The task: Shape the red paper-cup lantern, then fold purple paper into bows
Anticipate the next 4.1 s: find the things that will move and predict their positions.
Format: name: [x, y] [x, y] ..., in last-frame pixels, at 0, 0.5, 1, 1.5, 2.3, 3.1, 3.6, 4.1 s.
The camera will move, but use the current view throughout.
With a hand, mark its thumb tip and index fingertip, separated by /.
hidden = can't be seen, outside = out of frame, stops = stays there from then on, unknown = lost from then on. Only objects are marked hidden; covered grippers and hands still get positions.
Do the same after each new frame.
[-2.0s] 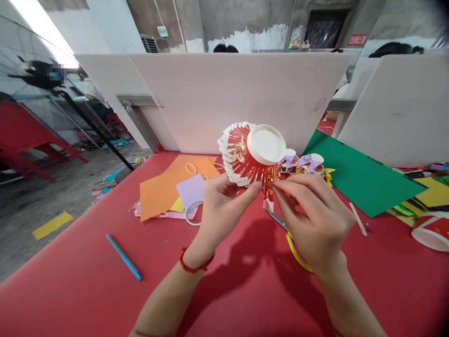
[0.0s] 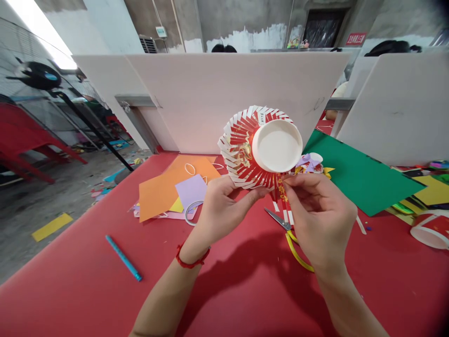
red and white paper-cup lantern: [261, 149] [261, 150] [247, 146] [250, 157] [262, 145] [268, 145] [267, 145] [243, 150]
left hand: [273, 187]/[276, 190] [268, 187]/[272, 190] [265, 181]/[262, 180] [268, 184]/[268, 185] [274, 180]/[274, 189] [271, 185]/[277, 191] [270, 192]/[272, 187] [257, 187]/[245, 189]
right hand: [283, 183]/[285, 187] [284, 184]/[284, 186] [273, 191]/[267, 190] [273, 189]/[264, 194] [273, 186]/[269, 193] [272, 187]/[284, 188] [273, 189]/[275, 184] [279, 189]/[281, 190]

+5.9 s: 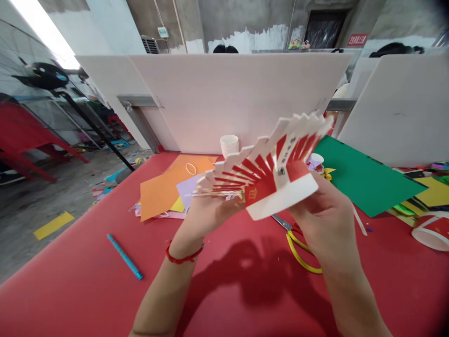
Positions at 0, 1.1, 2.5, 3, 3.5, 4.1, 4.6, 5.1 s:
red and white paper-cup lantern: [270, 173] [251, 150] [269, 143] [260, 136] [272, 157] [265, 149] [267, 153] [256, 156]
left hand: [261, 190]/[249, 181] [267, 184]/[270, 187] [268, 189]/[266, 191] [269, 187]/[258, 186] [267, 190]/[263, 188] [260, 191]/[253, 192] [272, 193]/[263, 191] [268, 177]/[261, 176]
right hand: [271, 193]/[279, 186] [268, 188]/[276, 191] [267, 193]/[261, 195] [277, 192]/[275, 199] [258, 192]/[291, 154] [270, 194]/[291, 165] [263, 190]/[291, 157] [260, 191]/[295, 158]

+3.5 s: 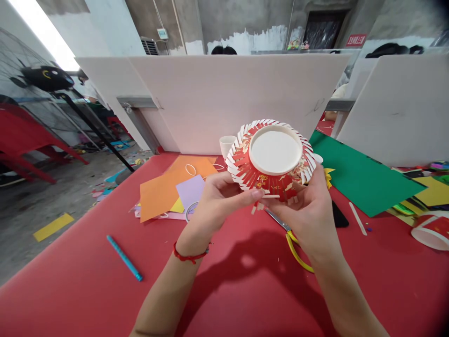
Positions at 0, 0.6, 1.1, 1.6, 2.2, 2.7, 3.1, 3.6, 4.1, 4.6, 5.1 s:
red and white paper-cup lantern: [272, 158] [264, 151] [266, 154] [255, 157] [259, 157] [263, 154] [263, 153] [261, 156] [255, 146] [248, 159] [246, 156]
left hand: [266, 191]/[263, 189] [260, 192]/[253, 193] [272, 194]/[262, 191] [267, 178]/[260, 177] [271, 187]/[265, 181] [275, 191]/[271, 195] [267, 192]/[267, 194] [270, 194]/[267, 190] [258, 185]/[258, 190] [268, 186]/[256, 182] [263, 188]/[257, 173]
right hand: [257, 193]/[290, 155] [270, 195]/[290, 166] [262, 191]/[290, 158] [260, 192]/[294, 159] [266, 185]/[295, 156] [272, 179]/[301, 157] [267, 181]/[300, 157] [267, 187]/[295, 156] [273, 190]/[290, 161] [268, 194]/[264, 201] [269, 192]/[265, 203]

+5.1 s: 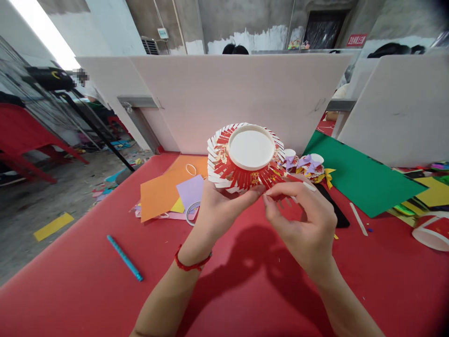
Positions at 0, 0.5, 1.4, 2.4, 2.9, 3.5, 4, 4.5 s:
red and white paper-cup lantern: [248, 156] [250, 152] [253, 155] [252, 155] [248, 156] [261, 156] [257, 158] [263, 152]
left hand: [265, 188]/[258, 173] [276, 194]/[258, 170] [271, 197]/[257, 183] [271, 190]/[260, 171] [266, 191]/[253, 184] [273, 196]/[258, 192] [274, 189]/[263, 183] [273, 195]/[273, 194]
right hand: [270, 192]/[267, 204] [273, 192]/[284, 191] [273, 191]/[287, 193] [273, 191]/[277, 193] [269, 194]/[278, 194] [267, 195]/[263, 202] [263, 197]/[258, 206] [272, 191]/[286, 193]

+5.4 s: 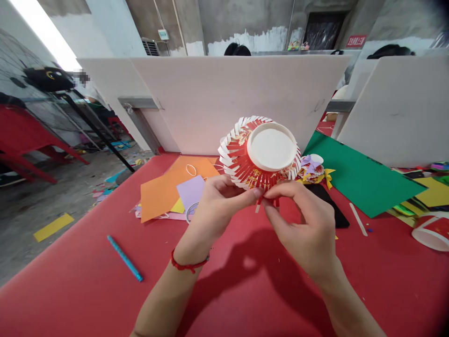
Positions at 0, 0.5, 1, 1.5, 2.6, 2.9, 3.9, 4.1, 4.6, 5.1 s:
red and white paper-cup lantern: [262, 154] [260, 150] [262, 150] [254, 157] [247, 158] [246, 160] [241, 160] [244, 159] [242, 162] [240, 156]
left hand: [271, 196]/[261, 191] [267, 185]/[264, 184] [266, 196]/[267, 196] [271, 194]/[260, 189] [269, 194]/[256, 161] [266, 191]/[259, 173] [261, 187]/[250, 172] [264, 189]/[254, 180] [260, 181]/[256, 167] [263, 186]/[249, 172]
right hand: [268, 195]/[264, 204] [272, 188]/[277, 193] [267, 193]/[268, 193] [263, 198]/[263, 198] [267, 200]/[273, 203] [276, 198]/[271, 205] [273, 197]/[267, 200] [267, 198]/[263, 203] [267, 202]/[255, 209] [269, 195]/[260, 204]

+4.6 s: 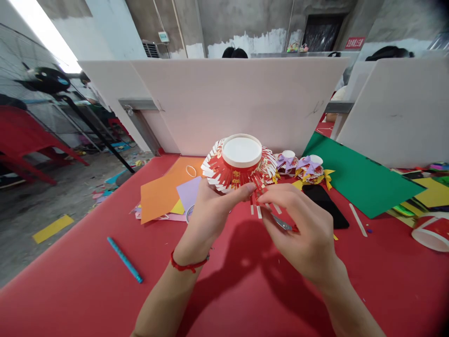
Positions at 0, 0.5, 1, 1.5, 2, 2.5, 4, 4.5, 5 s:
red and white paper-cup lantern: [240, 163] [238, 157] [256, 165] [263, 146] [265, 148] [256, 152] [251, 145] [250, 151] [251, 152]
left hand: [258, 182]/[254, 168] [261, 186]/[247, 173] [268, 199]/[265, 187] [262, 193]/[264, 191] [268, 194]/[273, 192] [261, 191]/[263, 185] [277, 194]/[268, 187] [279, 194]/[267, 185] [283, 195]/[262, 201]
right hand: [265, 203]/[253, 209] [267, 196]/[258, 204] [273, 193]/[279, 194] [272, 193]/[280, 197] [275, 196]/[276, 203] [276, 199]/[279, 204] [269, 190]/[273, 196] [275, 193]/[270, 195] [270, 192]/[268, 195]

